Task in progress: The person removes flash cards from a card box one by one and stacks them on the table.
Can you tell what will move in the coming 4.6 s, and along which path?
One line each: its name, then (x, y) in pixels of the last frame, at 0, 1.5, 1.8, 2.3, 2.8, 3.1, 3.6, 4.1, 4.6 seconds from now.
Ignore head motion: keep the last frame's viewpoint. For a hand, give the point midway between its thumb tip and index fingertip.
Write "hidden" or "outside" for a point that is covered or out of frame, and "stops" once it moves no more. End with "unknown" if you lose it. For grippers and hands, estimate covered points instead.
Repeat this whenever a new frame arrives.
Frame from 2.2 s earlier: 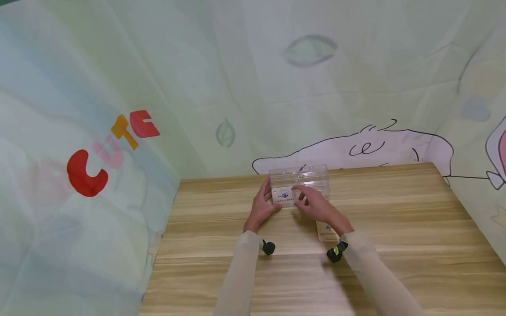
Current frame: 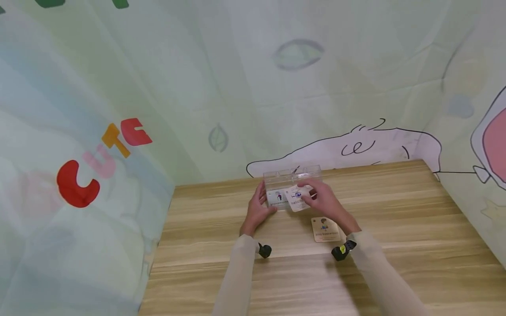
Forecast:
pale pink helicopter flash card: (299, 197) (328, 225) (326, 227) stops
right hand: (289, 190) (319, 217) (317, 221) (317, 223) (316, 224) (316, 224) (305, 210) (289, 203) (280, 196)

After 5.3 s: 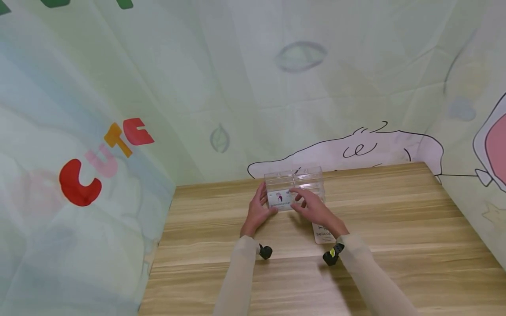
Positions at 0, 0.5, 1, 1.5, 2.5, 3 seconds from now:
pale blue grandmother flash card: (280, 198) (281, 198) (281, 199) (280, 199) (283, 197) (300, 196)
right hand: (280, 197) (280, 197) (281, 197) (279, 199) (280, 196) (294, 190)

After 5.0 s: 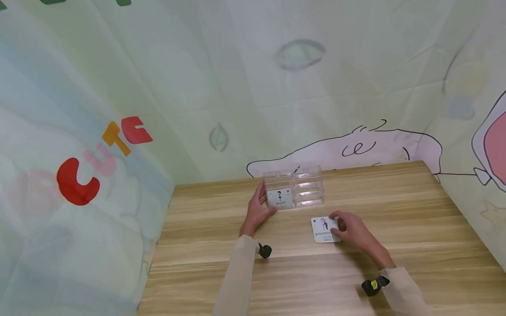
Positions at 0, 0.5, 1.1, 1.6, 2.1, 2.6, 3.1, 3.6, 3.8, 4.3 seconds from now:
right hand: (319, 222) (318, 223) (317, 222) (308, 210) (290, 202) (281, 195) stops

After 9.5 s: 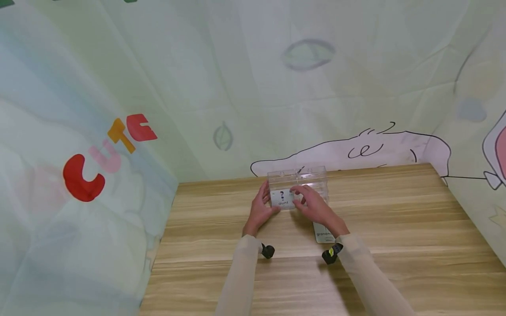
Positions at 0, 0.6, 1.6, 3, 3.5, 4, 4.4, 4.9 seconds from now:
pale blue aunt flash card: (282, 198) (283, 198) (283, 199) (311, 199) (323, 214) (328, 226) stops
right hand: (282, 195) (282, 196) (280, 199) (305, 193) (318, 205) (323, 217) (322, 222) (322, 224)

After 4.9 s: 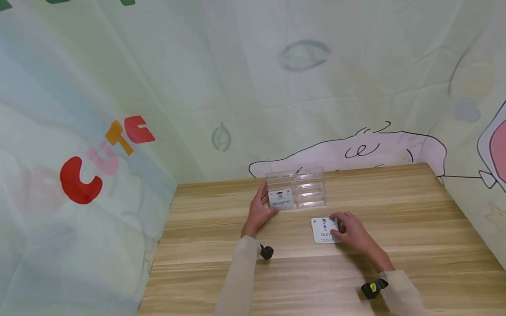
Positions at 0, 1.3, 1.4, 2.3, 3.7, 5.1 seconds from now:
right hand: (320, 224) (297, 201) (293, 200) (280, 195) stops

